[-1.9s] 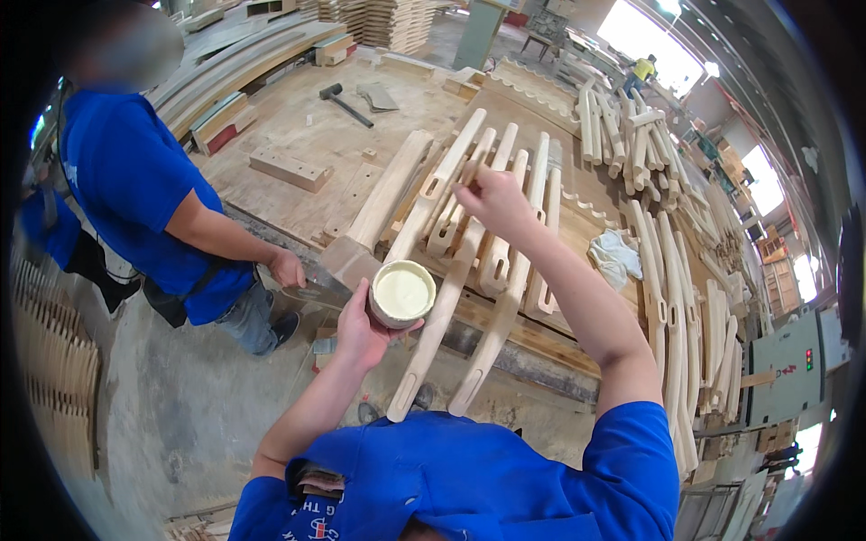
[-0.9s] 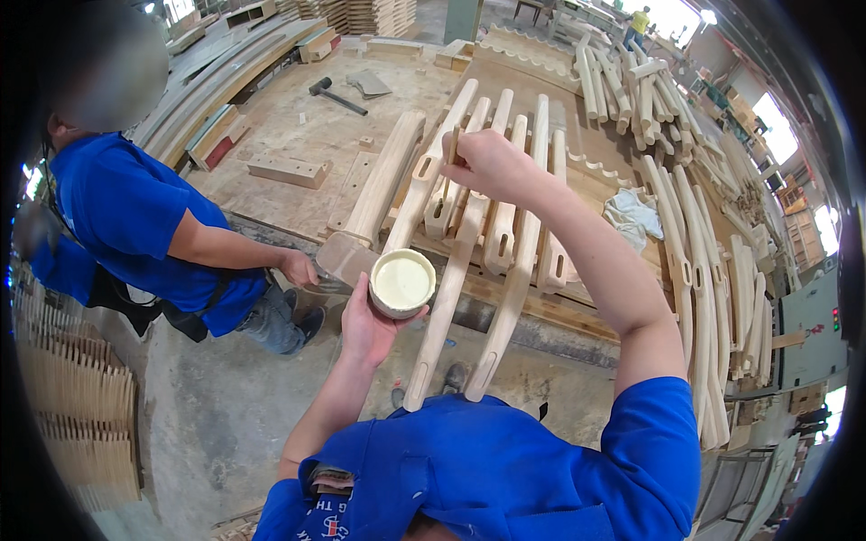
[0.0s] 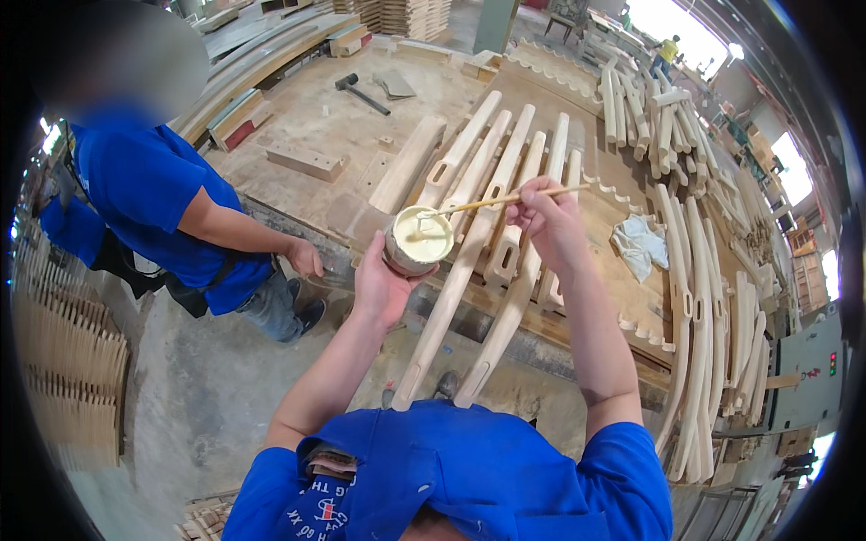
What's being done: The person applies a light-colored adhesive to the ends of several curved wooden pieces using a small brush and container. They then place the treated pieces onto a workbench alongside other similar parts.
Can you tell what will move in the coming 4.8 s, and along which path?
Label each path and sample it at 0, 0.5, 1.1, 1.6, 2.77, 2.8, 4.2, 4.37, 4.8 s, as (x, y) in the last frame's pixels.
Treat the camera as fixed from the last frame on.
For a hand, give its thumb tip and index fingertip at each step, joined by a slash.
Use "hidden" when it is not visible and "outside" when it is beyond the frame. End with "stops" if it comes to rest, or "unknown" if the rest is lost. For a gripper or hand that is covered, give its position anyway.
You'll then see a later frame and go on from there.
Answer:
glue cup with brown flap: (418, 239) (420, 228) (384, 251) hidden (422, 205) (425, 203) (442, 322) stops
thin wooden glue brush: (503, 200) (508, 193) (453, 166) (463, 155) (505, 188) (506, 188) (535, 156) (509, 157) (506, 155)
left hand: (379, 232)/(409, 226) (379, 225)/(407, 217) (345, 252)/(374, 239) unknown
right hand: (528, 189)/(526, 190) (531, 174)/(531, 191) (445, 172)/(462, 174) (448, 169)/(460, 170) (534, 176)/(533, 177) (535, 175)/(534, 178) (527, 145)/(535, 160) (498, 155)/(508, 164) (498, 154)/(508, 164)

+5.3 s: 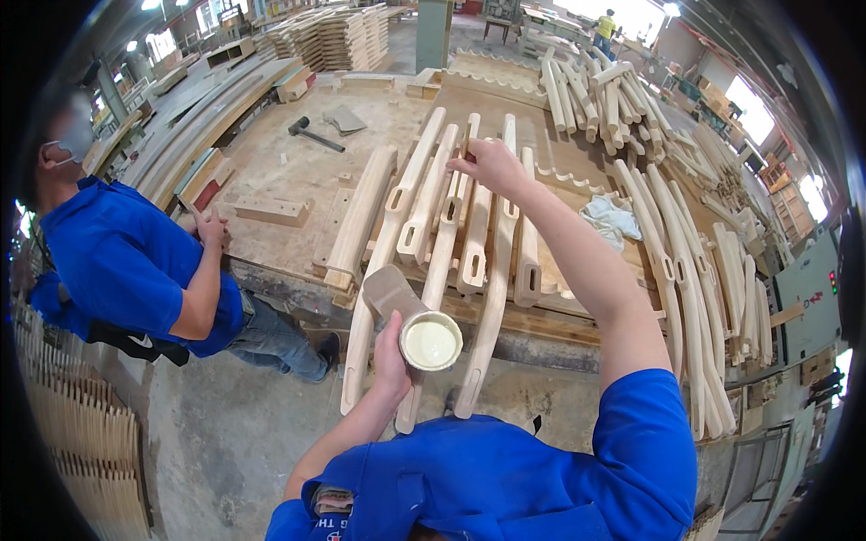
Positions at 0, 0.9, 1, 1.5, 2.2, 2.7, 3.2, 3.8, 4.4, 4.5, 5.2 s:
glue cup with brown flap: (428, 338) (418, 289) (411, 287) (429, 290) (419, 301) (415, 305) (413, 307) (416, 300) (443, 254) (443, 246) (474, 228)
thin wooden glue brush: (463, 162) (471, 261) (479, 266) (499, 269) (541, 235) (489, 232) (496, 218) (492, 234) (505, 228) (519, 223) (563, 189)
left hand: (391, 314)/(416, 314) (371, 282)/(402, 277) (366, 283)/(397, 277) (382, 285)/(410, 279) (377, 293)/(407, 289) (374, 296)/(404, 290) (375, 299)/(404, 291) (374, 292)/(404, 283) (400, 252)/(422, 245) (402, 244)/(424, 238) (436, 222)/(453, 221)
right hand: (449, 165)/(466, 167) (503, 235)/(500, 239) (512, 244)/(508, 247) (529, 253)/(524, 265) (547, 218)/(552, 233) (477, 227)/(497, 230) (481, 219)/(500, 224) (486, 238)/(496, 229) (539, 206)/(535, 214) (547, 211)/(544, 211) (582, 179)/(577, 186)

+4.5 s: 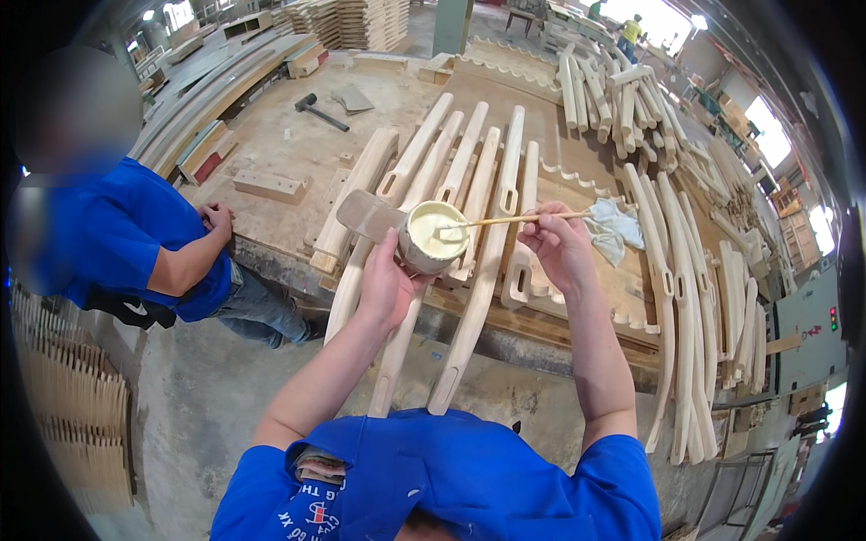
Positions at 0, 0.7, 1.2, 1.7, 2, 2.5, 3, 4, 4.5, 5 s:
glue cup with brown flap: (433, 235) (468, 220) (479, 332) (476, 337) (478, 340) (472, 335) (432, 264) (467, 268) (477, 276) (454, 312)
thin wooden glue brush: (514, 219) (567, 187) (551, 169) (529, 160) (529, 160) (517, 162) (549, 204) (543, 264) (570, 270) (582, 250)
left hand: (390, 230)/(415, 226) (428, 211)/(447, 210) (446, 302)/(462, 303) (444, 309)/(460, 312) (446, 311)/(460, 313) (440, 305)/(455, 309) (387, 256)/(410, 251) (425, 256)/(442, 254) (435, 261)/(453, 259) (413, 292)/(431, 287)
right hand: (545, 209)/(543, 210) (588, 179)/(581, 187) (551, 158)/(555, 168) (523, 156)/(529, 166) (521, 154)/(526, 162) (513, 151)/(525, 156) (556, 186)/(556, 200) (580, 256)/(573, 262) (601, 271)/(597, 269) (587, 238)/(589, 245)

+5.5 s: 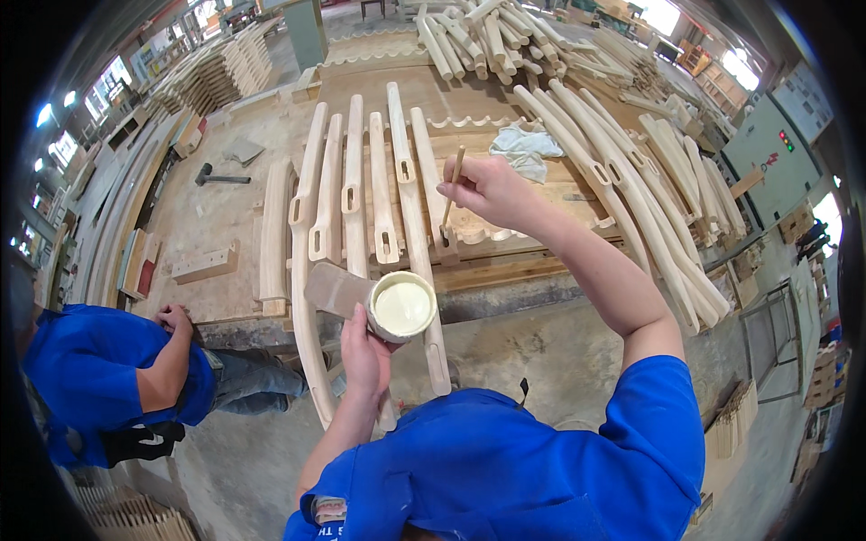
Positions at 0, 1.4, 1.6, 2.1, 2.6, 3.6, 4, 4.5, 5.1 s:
glue cup with brown flap: (399, 306) (358, 301) (338, 300) (286, 289) (281, 301) (277, 248) (285, 292) (315, 331) (300, 344)
thin wooden glue brush: (452, 189) (481, 190) (476, 198) (354, 203) (288, 269) (307, 216) (335, 183) stops
left hand: (356, 306)/(372, 294) (313, 311)/(335, 292) (298, 311)/(321, 293) (251, 312)/(268, 292) (247, 323)/(263, 307) (247, 268)/(262, 256) (250, 295)/(263, 283) (280, 321)/(299, 314) (265, 338)/(278, 329)
right hand: (445, 189)/(458, 186) (474, 194)/(492, 190) (475, 204)/(478, 200) (370, 193)/(358, 205) (293, 254)/(289, 266) (336, 208)/(344, 214) (358, 176)/(361, 175) stops

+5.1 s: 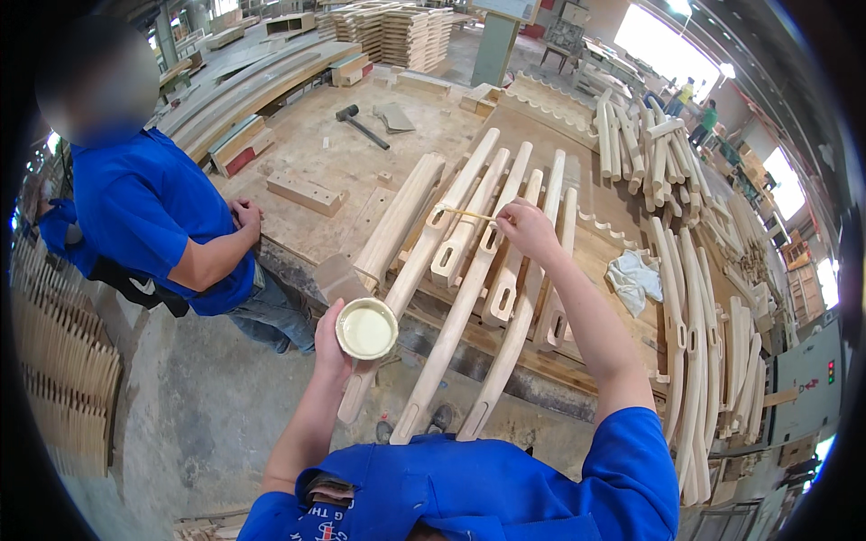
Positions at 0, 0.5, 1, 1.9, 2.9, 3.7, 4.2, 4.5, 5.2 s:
glue cup with brown flap: (365, 327) (353, 331) (349, 328) (346, 328) (369, 301) (399, 287) (407, 280) (389, 296) (376, 332)
thin wooden glue brush: (480, 216) (480, 217) (471, 231) (477, 218) (468, 241) (459, 277) (482, 258) (484, 251) (483, 246)
left hand: (337, 302)/(353, 302) (323, 309)/(339, 308) (320, 310)/(338, 306) (315, 313)/(333, 308) (333, 293)/(353, 291) (355, 284)/(374, 282) (367, 275)/(383, 274) (349, 292)/(366, 289) (333, 323)/(358, 310)
right hand: (500, 221)/(501, 220) (504, 224)/(504, 223) (505, 235)/(505, 233) (497, 227)/(499, 224) (503, 241)/(503, 238) (490, 275)/(491, 274) (512, 265)/(513, 269) (517, 251)/(518, 252) (516, 248)/(517, 248)

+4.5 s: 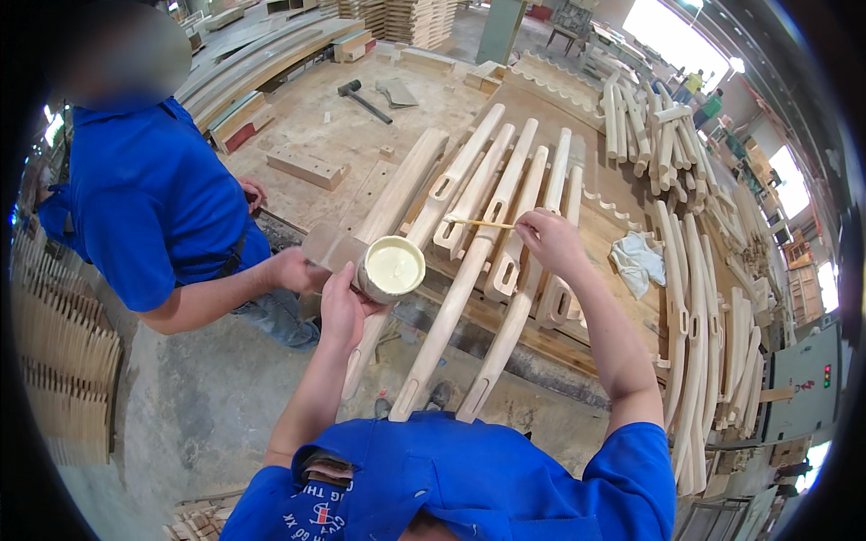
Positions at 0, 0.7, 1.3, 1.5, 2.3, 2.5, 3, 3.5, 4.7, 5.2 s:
glue cup with brown flap: (391, 268) (378, 305) (390, 312) (388, 314) (384, 312) (386, 311) (386, 314) (384, 314) (411, 285) (435, 274)
thin wooden glue brush: (490, 225) (489, 220) (479, 237) (483, 240) (491, 229) (490, 224) (487, 232) (490, 225) (466, 277) (496, 269)
left hand: (350, 263)/(368, 261) (334, 295)/(359, 281) (341, 300)/(365, 295) (341, 303)/(364, 297) (337, 303)/(365, 299) (343, 303)/(365, 299) (341, 304)/(366, 300) (339, 306)/(365, 302) (365, 275)/(380, 274) (390, 263)/(405, 267)
right hand: (523, 226)/(523, 227) (522, 223)/(523, 223) (517, 233)/(519, 233) (516, 235)/(518, 235) (530, 235)/(532, 234) (529, 233)/(533, 234) (521, 234)/(524, 234) (522, 231)/(525, 230) (506, 270)/(512, 268) (531, 280)/(535, 279)

